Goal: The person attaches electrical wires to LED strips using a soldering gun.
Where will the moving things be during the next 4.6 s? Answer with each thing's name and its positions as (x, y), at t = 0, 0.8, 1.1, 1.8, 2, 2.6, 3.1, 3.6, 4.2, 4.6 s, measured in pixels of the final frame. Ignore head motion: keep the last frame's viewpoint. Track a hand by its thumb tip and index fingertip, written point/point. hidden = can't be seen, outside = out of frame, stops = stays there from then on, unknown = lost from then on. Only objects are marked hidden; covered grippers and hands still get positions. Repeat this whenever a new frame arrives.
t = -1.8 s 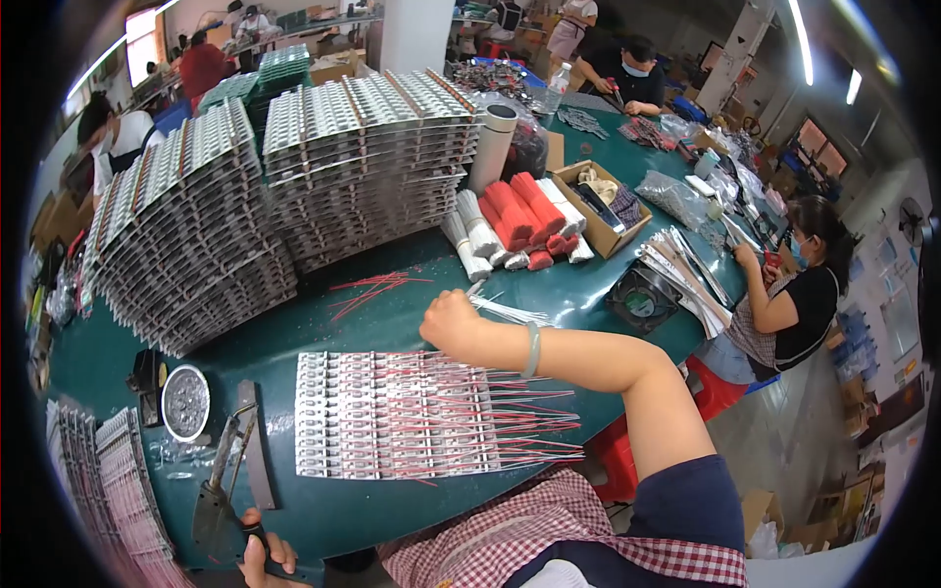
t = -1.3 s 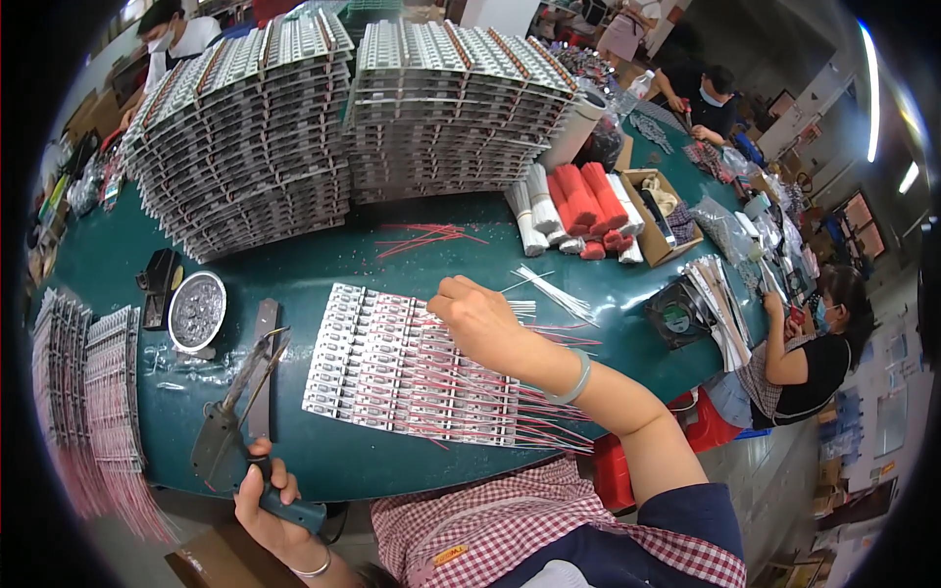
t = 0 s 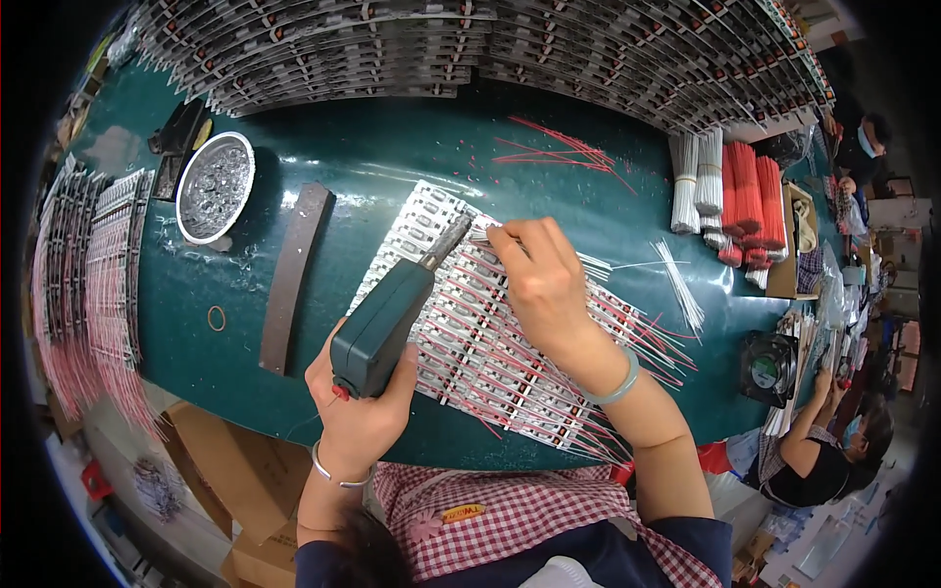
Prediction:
dark green soldering gun: (385, 316) (390, 323) (396, 320) (368, 337) (370, 339) (386, 336) (365, 348) (375, 352) (381, 354) (364, 363)
small bunch of white wires: (585, 262) (584, 261) (584, 262) (586, 260) (583, 276) (581, 272) (582, 272) (575, 290) stops
left hand: (407, 350)/(392, 325) (409, 350)/(398, 331) (413, 348)/(403, 331) (401, 365)/(381, 336) (401, 364)/(380, 344) (406, 364)/(392, 342) (399, 372)/(378, 351) (400, 377)/(382, 354) (402, 378)/(390, 364) (393, 386)/(377, 365)
right hand: (516, 258)/(496, 229) (504, 262)/(497, 233) (505, 260)/(497, 233) (504, 261)/(498, 233) (500, 270)/(492, 242) (504, 270)/(488, 241) (501, 270)/(493, 243) (494, 281)/(486, 254) stops

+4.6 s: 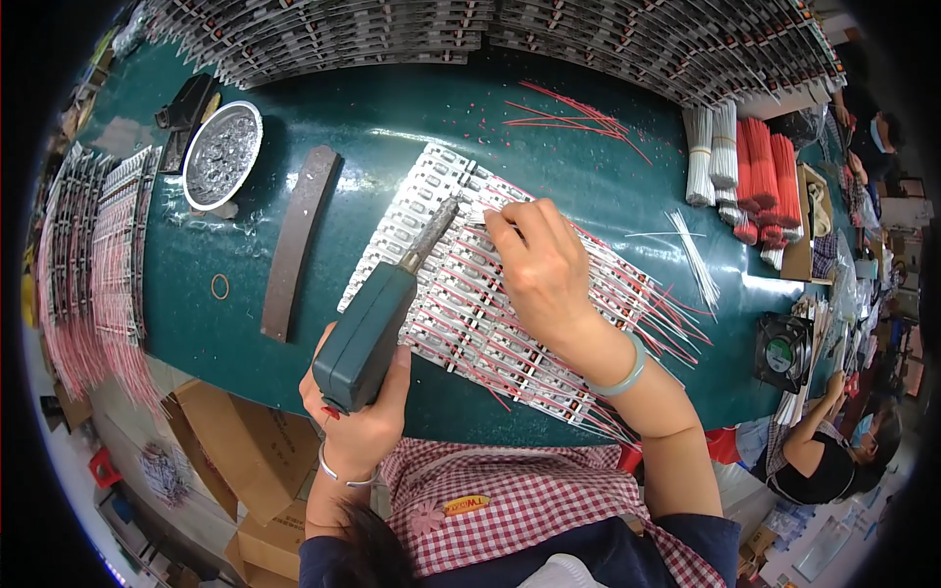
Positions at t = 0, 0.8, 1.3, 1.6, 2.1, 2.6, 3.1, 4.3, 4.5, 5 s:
dark green soldering gun: (369, 326) (388, 333) (365, 344) (370, 347) (379, 347) (358, 359) (367, 361) (369, 362) (363, 366) (355, 375)
small bunch of white wires: (591, 253) (584, 267) (586, 268) (582, 283) (582, 285) (581, 285) (573, 297) (570, 298) (571, 299) (569, 311)
left hand: (399, 352)/(382, 328) (404, 358)/(392, 342) (394, 367)/(378, 343) (394, 372)/(378, 349) (397, 371)/(386, 358) (387, 380)/(368, 357) (391, 386)/(375, 364) (392, 386)/(381, 374) (389, 388)/(375, 372) (382, 398)/(363, 376)
right hand: (511, 242)/(494, 213) (500, 262)/(489, 229) (499, 258)/(490, 229) (496, 274)/(486, 242) (494, 279)/(486, 246) (494, 275)/(485, 247) (487, 288)/(475, 257) (481, 283)/(475, 259) (482, 283)/(476, 259) (480, 299)/(470, 268)

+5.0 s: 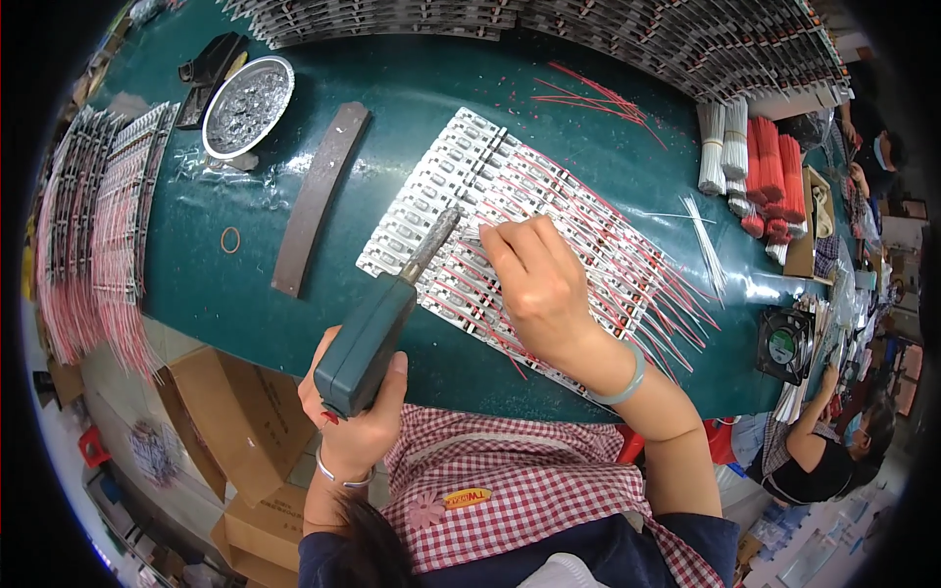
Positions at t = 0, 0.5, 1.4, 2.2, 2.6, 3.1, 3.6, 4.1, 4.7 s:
dark green soldering gun: (369, 334) (386, 335) (369, 348) (365, 356) (364, 360) (373, 359) (363, 365) (356, 370) (367, 372)
small bunch of white wires: (590, 278) (585, 276) (581, 290) (576, 290) (573, 301) (570, 299) (569, 298) (568, 309) (562, 313)
left hand: (396, 359)/(378, 335) (402, 359)/(388, 343) (393, 374)/(376, 350) (391, 378)/(375, 360) (389, 383)/(371, 363) (393, 381)/(380, 369) (388, 386)/(373, 370) (385, 392)/(368, 374) (388, 393)/(373, 379)
right hand: (502, 263)/(495, 231) (500, 260)/(492, 230) (495, 273)/(486, 243) (490, 276)/(484, 246) (489, 285)/(480, 253) (483, 283)/(479, 256) (482, 280)/(477, 255) (480, 293)/(472, 265) (476, 300)/(470, 271)

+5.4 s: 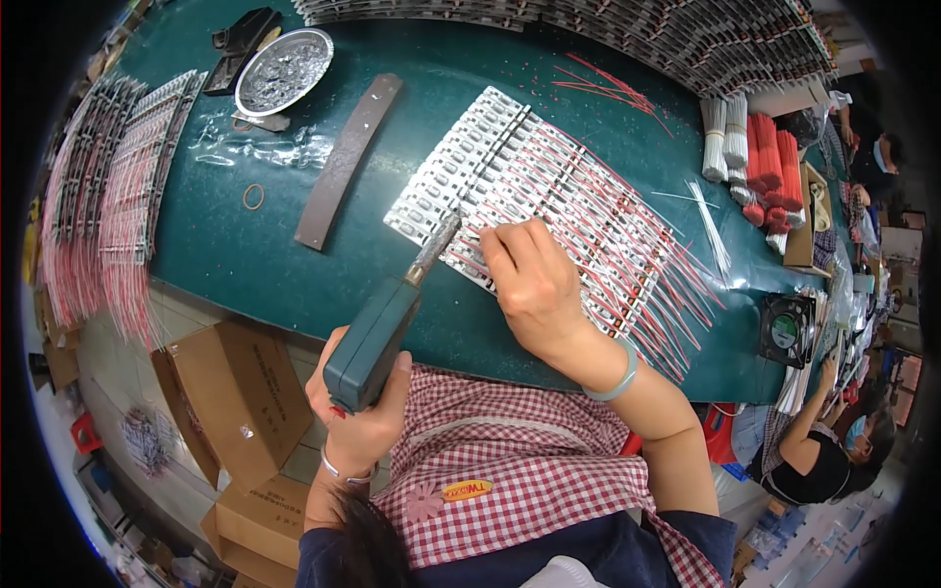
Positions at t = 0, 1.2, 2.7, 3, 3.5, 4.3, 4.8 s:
dark green soldering gun: (375, 335) (360, 351) (367, 357) (338, 354) (340, 347) (360, 369) (365, 367)
small bunch of white wires: (581, 278) (572, 285) (572, 296) hidden hidden hidden hidden
single white wire: hidden hidden hidden hidden (669, 177) (510, 277) (510, 278)
left hand: (401, 359)/(385, 337) (389, 371)/(373, 350) (393, 384)/(380, 365) (368, 376)/(342, 349) (375, 371)/(352, 343) (388, 388)/(370, 372) (389, 391)/(374, 375)
right hand: (497, 264)/(493, 233) (492, 269)/(485, 248) (489, 280)/(484, 259) (634, 221)/(633, 204) (676, 185)/(681, 183) (469, 272)/(472, 268) (469, 273)/(473, 267)

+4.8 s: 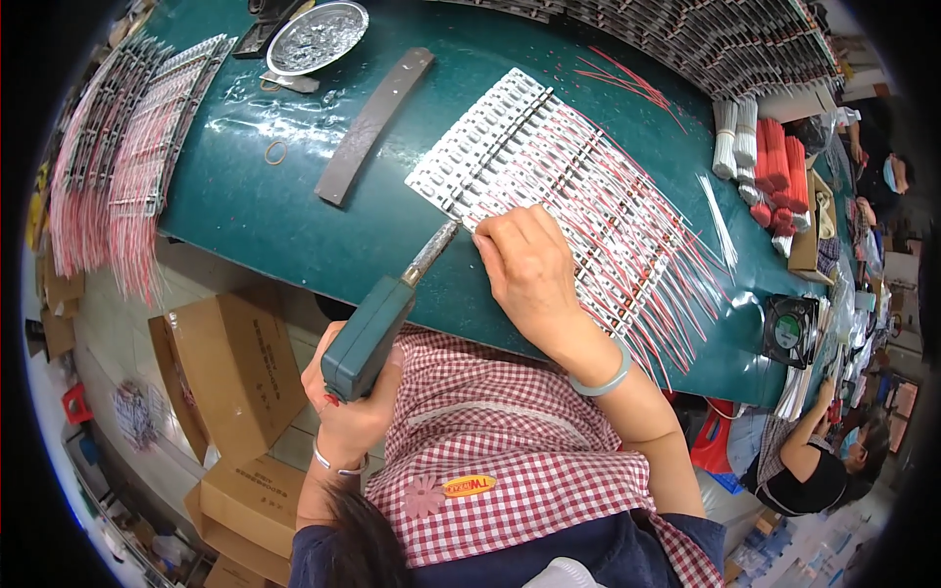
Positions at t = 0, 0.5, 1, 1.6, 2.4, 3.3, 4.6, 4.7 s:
dark green soldering gun: (370, 329) (339, 338) (295, 308) (283, 316) (199, 461) (204, 388) (229, 308) (238, 303)
white LED strip panel with wires: (544, 191) (544, 191) (562, 196) (560, 218) (202, 117) (160, 121) stops
left hand: (393, 356)/(379, 338) (376, 359)/(354, 333) (332, 328)/(312, 310) (318, 337)/(297, 325) (205, 439)/(196, 437) (223, 369)/(212, 366) (276, 303)/(256, 288) (284, 300)/(261, 281)
right hand: (483, 243)/(487, 236) (482, 240)/(487, 238) (626, 192)/(639, 150) (625, 234)/(630, 194) (230, 83)/(241, 59) unknown

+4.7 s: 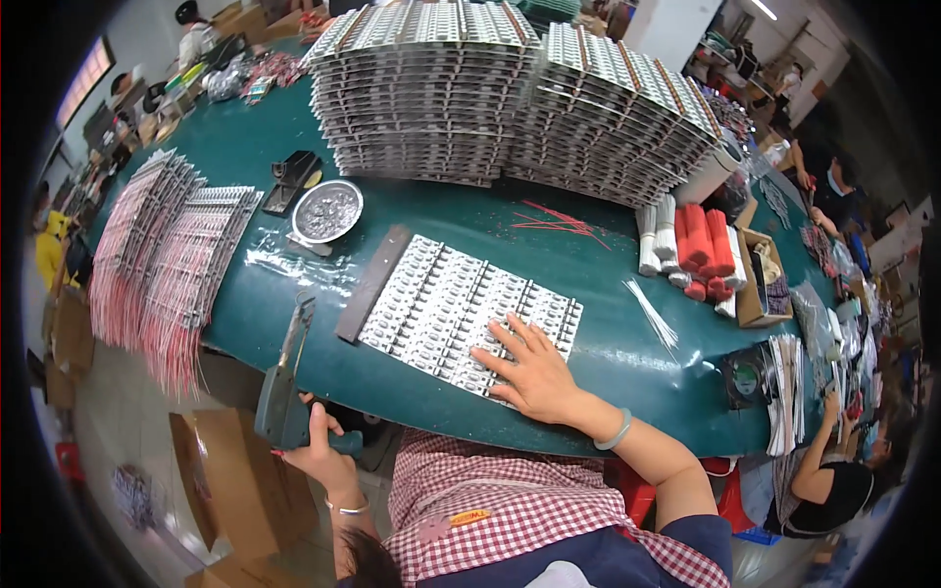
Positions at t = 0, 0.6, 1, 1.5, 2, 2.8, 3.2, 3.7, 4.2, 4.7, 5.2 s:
dark green soldering gun: (281, 404) (304, 353) (313, 357) (321, 360) (331, 367) (317, 390) (419, 348) (511, 346) (518, 353) (525, 358) (515, 359)
small bunch of red wires: (562, 223) (562, 223) (546, 224) (546, 225) (583, 249) (600, 243) (602, 305) (606, 319) stops
left hand: (316, 406)/(299, 391) (342, 361)/(321, 342) (352, 365)/(330, 348) (361, 371)/(344, 356) (371, 375)/(354, 360) (358, 399)/(342, 380) (456, 374)/(428, 336) (530, 369)/(519, 351) (535, 373)/(524, 359) (537, 380)/(531, 369) (533, 380)/(523, 361)
right hand: (493, 389)/(476, 350) (480, 376)/(464, 336) (554, 234)/(561, 216) (566, 237)/(561, 226) (595, 252)/(586, 247) (583, 284)/(576, 282) (591, 304)/(580, 296) (584, 320)/(580, 310) stops

